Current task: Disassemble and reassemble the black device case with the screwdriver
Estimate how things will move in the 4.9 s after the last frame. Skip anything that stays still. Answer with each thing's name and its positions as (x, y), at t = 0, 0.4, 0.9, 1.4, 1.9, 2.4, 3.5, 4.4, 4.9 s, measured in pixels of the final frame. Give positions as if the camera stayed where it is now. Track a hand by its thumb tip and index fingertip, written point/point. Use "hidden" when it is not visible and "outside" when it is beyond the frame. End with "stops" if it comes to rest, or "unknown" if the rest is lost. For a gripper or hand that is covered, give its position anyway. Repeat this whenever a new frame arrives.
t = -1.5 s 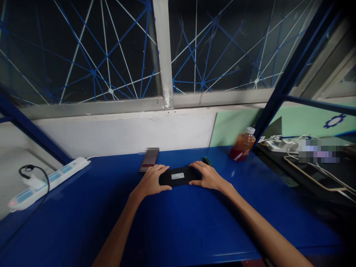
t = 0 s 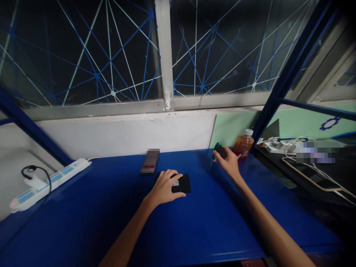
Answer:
green and black screwdriver: (216, 154) (213, 156) (206, 158) (201, 162) (205, 159) (211, 156) (210, 157) (213, 155) (213, 156)
left hand: (185, 195)/(184, 176) (185, 194)/(184, 176) (189, 185)/(189, 177) (193, 187)/(192, 184) (196, 184)/(195, 183) (201, 179)/(200, 177) (200, 175)/(200, 174) (197, 171)/(197, 172) (195, 172)/(196, 172)
right hand: (214, 151)/(216, 148) (212, 152)/(214, 149) (207, 154)/(208, 152) (202, 157)/(203, 156) (207, 154)/(208, 152) (213, 151)/(214, 149) (213, 152)/(215, 151) (217, 152)/(220, 153) (217, 153)/(220, 154)

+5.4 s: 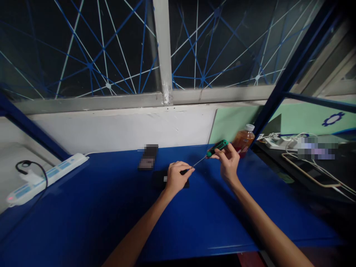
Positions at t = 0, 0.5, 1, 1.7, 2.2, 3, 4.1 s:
black rectangular device case: (171, 179) (171, 180) (171, 179) (171, 180) (171, 180) (177, 172) (177, 172)
left hand: (194, 169)/(194, 170) (193, 170)/(193, 171) (192, 170)/(193, 171) (192, 170)/(192, 172) (193, 171)/(193, 170) (190, 183)/(189, 157) (192, 184)/(191, 157)
right hand: (216, 149)/(217, 149) (214, 150)/(216, 150) (213, 150)/(216, 150) (210, 150)/(214, 150) (210, 151)/(214, 151) (214, 147)/(221, 142) (212, 149)/(222, 144)

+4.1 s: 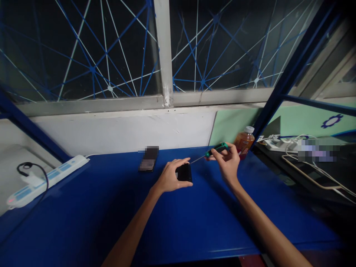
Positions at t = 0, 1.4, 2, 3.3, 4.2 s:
right hand: (213, 150)/(222, 146) (211, 151)/(216, 142) stops

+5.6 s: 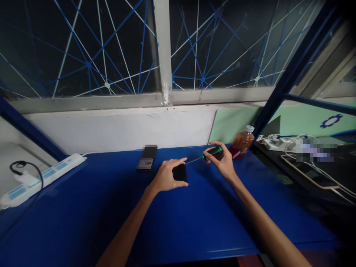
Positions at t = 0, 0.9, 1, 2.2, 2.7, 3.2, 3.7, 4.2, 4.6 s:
black rectangular device case: (175, 174) (175, 173) (175, 173) (174, 178) (172, 180) stops
left hand: (188, 185)/(188, 159) (188, 185)/(188, 159) (188, 185)/(188, 159) (192, 187)/(192, 167) (192, 177)/(190, 176) (190, 174)/(190, 175) stops

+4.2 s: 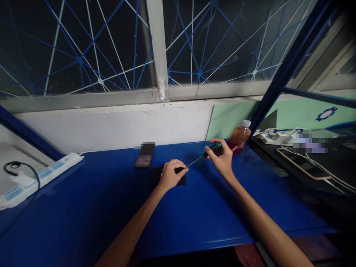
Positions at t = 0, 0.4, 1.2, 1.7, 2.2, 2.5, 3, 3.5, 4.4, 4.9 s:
black rectangular device case: (169, 177) (169, 177) (169, 177) (171, 176) (174, 165) (174, 164) (174, 165) (174, 165) (174, 174) (173, 174)
left hand: (188, 169)/(188, 170) (188, 168)/(188, 169) (188, 168)/(188, 169) (185, 187)/(188, 163) (185, 173)/(184, 156) (184, 172)/(186, 163) (185, 171)/(188, 165) (184, 171)/(187, 167) (186, 182)/(189, 169) (187, 170)/(189, 166)

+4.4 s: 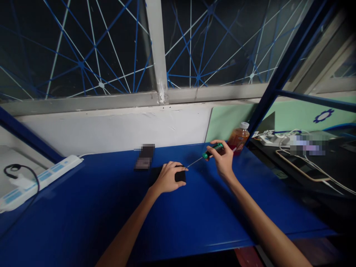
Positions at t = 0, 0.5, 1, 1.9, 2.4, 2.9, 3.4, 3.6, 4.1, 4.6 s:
black rectangular device case: (174, 176) (173, 176) (172, 176) (174, 176) (174, 166) stops
left hand: (185, 184)/(189, 171) (186, 172)/(188, 168) (186, 170)/(187, 171) (187, 187)/(188, 164) (185, 173)/(182, 153) (185, 173)/(183, 154) stops
right hand: (209, 146)/(212, 144) (207, 147)/(211, 145) (206, 148)/(210, 145) (207, 147)/(211, 145) (210, 146)/(214, 144) (208, 148)/(213, 144) (215, 151)/(214, 144) (211, 149)/(213, 143) stops

